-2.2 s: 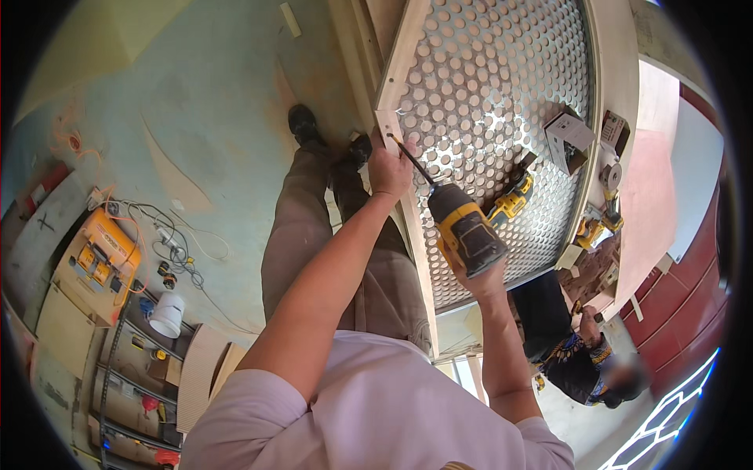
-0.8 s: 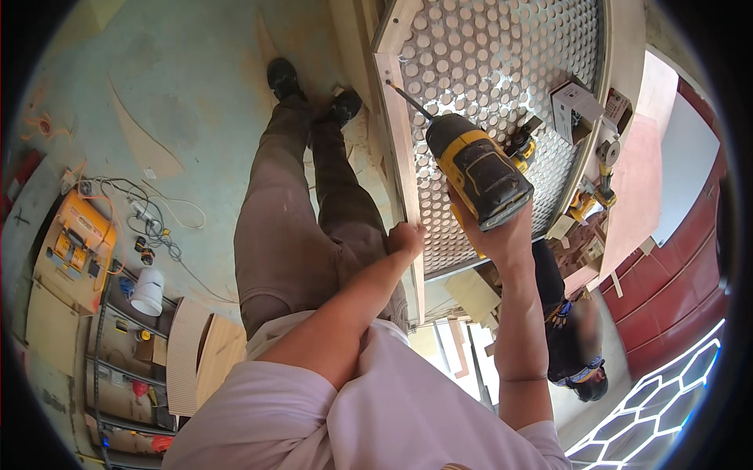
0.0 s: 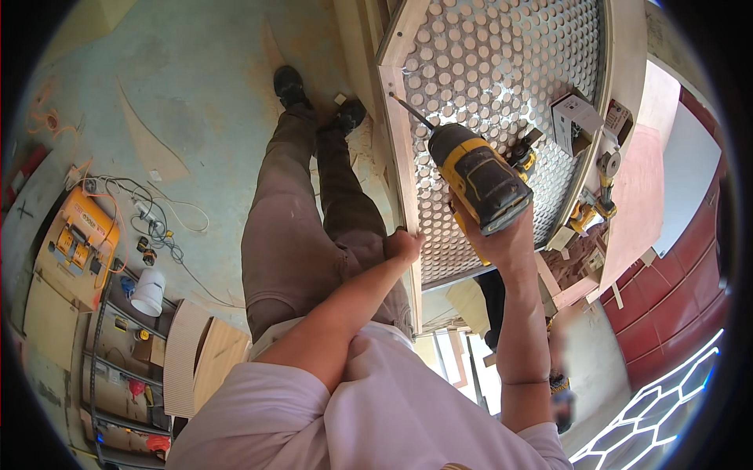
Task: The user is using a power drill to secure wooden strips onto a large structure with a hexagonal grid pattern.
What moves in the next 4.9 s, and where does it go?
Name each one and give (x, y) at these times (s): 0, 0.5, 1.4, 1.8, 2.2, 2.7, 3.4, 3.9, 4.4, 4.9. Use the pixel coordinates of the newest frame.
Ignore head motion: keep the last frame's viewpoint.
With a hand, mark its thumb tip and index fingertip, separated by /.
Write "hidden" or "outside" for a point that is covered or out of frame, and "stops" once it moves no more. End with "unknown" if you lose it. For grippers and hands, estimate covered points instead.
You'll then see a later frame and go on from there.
yellow and black cordless impact driver: (478, 181) (467, 178) (486, 198) (500, 211) (568, 149) (563, 145) stops
long light wooden strip: (407, 200) (412, 217) (412, 212) (425, 213) (433, 209) (417, 197) (410, 195) (405, 196) (407, 197) (414, 186)
left hand: (425, 236)/(414, 243) (426, 159)/(393, 136) (401, 126)/(383, 115) (387, 88)/(402, 99) (397, 87)/(409, 105) (392, 85)/(374, 75) (393, 82)/(379, 74) (395, 83)/(383, 78) (395, 83)/(381, 77) (388, 83)/(378, 81)
right hand: (461, 205)/(468, 173) (455, 212)/(457, 172) (467, 227)/(474, 192) (475, 231)/(487, 200) (541, 135)/(546, 123) (394, 203)/(418, 186) (399, 213)/(416, 196) (403, 212)/(411, 209) (401, 212)/(410, 212) (398, 212)/(405, 207)

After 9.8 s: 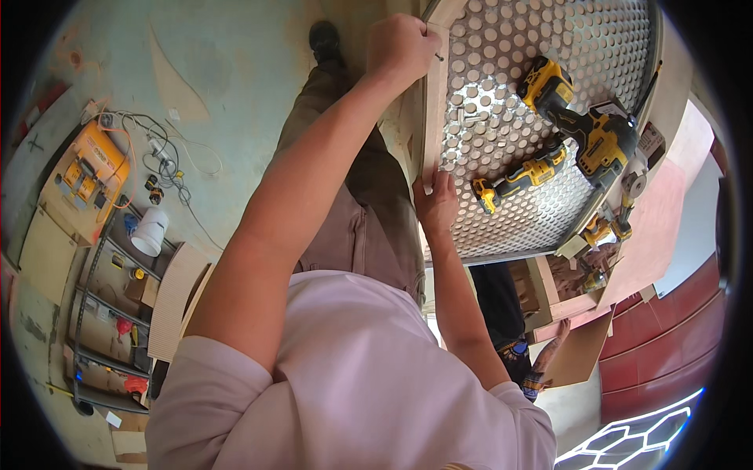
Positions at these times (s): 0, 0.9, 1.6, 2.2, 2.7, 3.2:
long light wooden strip: (431, 155) (431, 154) (429, 152) (431, 141) (429, 180) (426, 175)
right hand: (419, 179)/(433, 179) (420, 177)/(432, 180) (415, 180)/(429, 170) (418, 160)/(427, 160) (412, 213)/(425, 203) (412, 208)/(425, 209)

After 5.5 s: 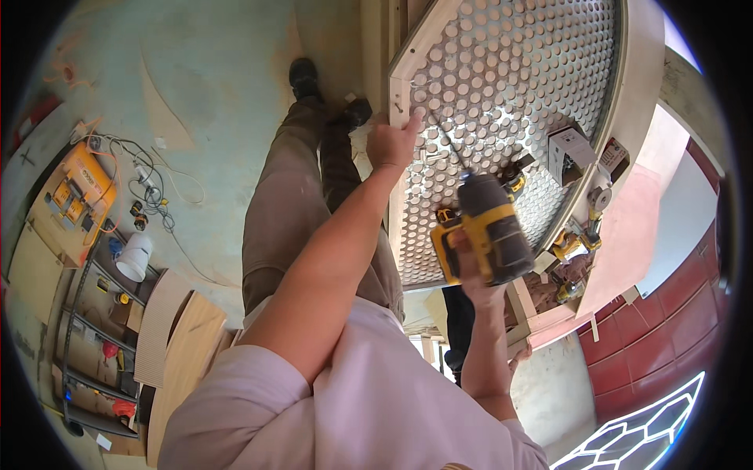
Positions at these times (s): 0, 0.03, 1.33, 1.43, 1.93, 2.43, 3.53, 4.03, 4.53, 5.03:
yellow and black cordless impact driver: (489, 229) (482, 233) (467, 224) (466, 223) (455, 214) (450, 207) (450, 198) (447, 196) (438, 196) (443, 192)
right hand: (467, 230)/(471, 221) (455, 237)/(460, 228) (443, 237)/(452, 223) (444, 238)/(453, 222) (435, 243)/(449, 211) (426, 238)/(447, 207) (424, 227)/(445, 200) (421, 229)/(446, 202) (421, 222)/(447, 196) (421, 222)/(450, 197)

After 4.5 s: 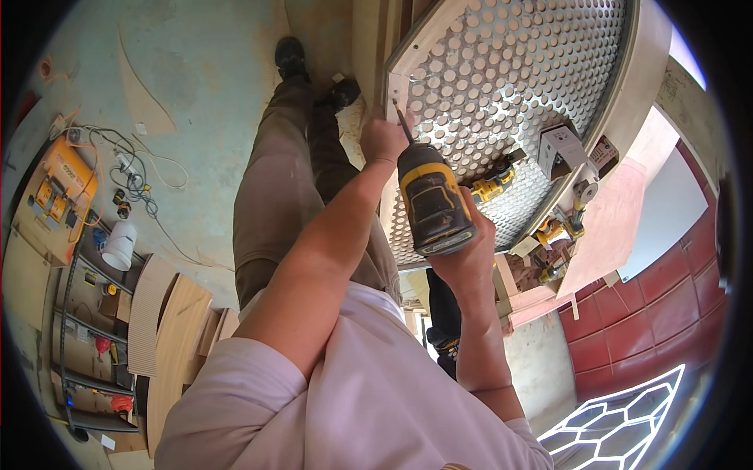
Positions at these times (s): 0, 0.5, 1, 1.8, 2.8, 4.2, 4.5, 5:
yellow and black cordless impact driver: (434, 200) (440, 195) (441, 193) (436, 190) (526, 196) stops
long light wooden strip: (387, 202) (386, 203) (388, 202) (389, 205) (381, 186) (383, 206) (383, 203) (381, 211)
left hand: (409, 115)/(390, 116) (409, 112)/(388, 117) (411, 112)/(389, 113) (410, 111)/(390, 112) (402, 97)/(382, 106) (382, 191)/(391, 188) (376, 191)/(389, 187) (385, 193)/(389, 189)
right hand: (417, 224)/(444, 201) (417, 224)/(447, 201) (417, 220)/(442, 196) (424, 213)/(448, 191) (454, 184)/(462, 177) (374, 239)/(390, 236) (376, 238)/(387, 235) (372, 236)/(384, 233)

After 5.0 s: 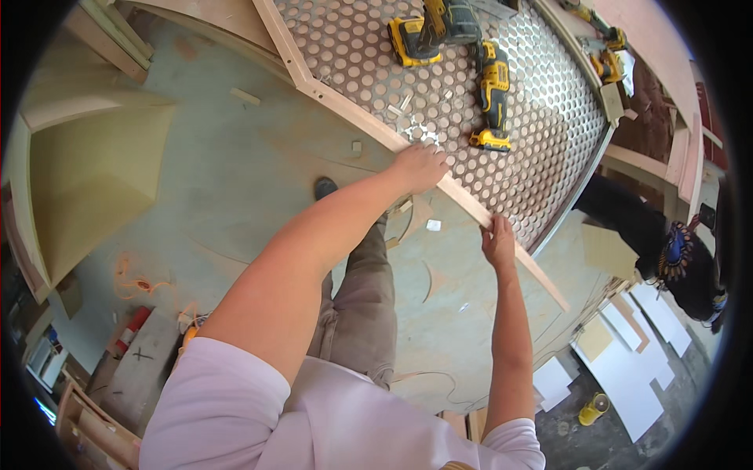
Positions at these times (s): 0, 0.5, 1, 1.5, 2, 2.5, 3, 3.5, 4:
long light wooden strip: (462, 197) (463, 178) (459, 164) (447, 166) (440, 168) (434, 170) (435, 168) (418, 163) (416, 161)
left hand: (438, 175)/(440, 170) (564, 322)/(570, 323) (649, 418)/(631, 427) unknown
right hand: (485, 231)/(492, 218) (498, 231)/(504, 219) (498, 226)/(503, 216) (492, 228)/(500, 220) (490, 228)/(499, 220) (489, 232)/(495, 222) (487, 228)/(494, 219) (478, 154)/(486, 143) (440, 36)/(448, 29)

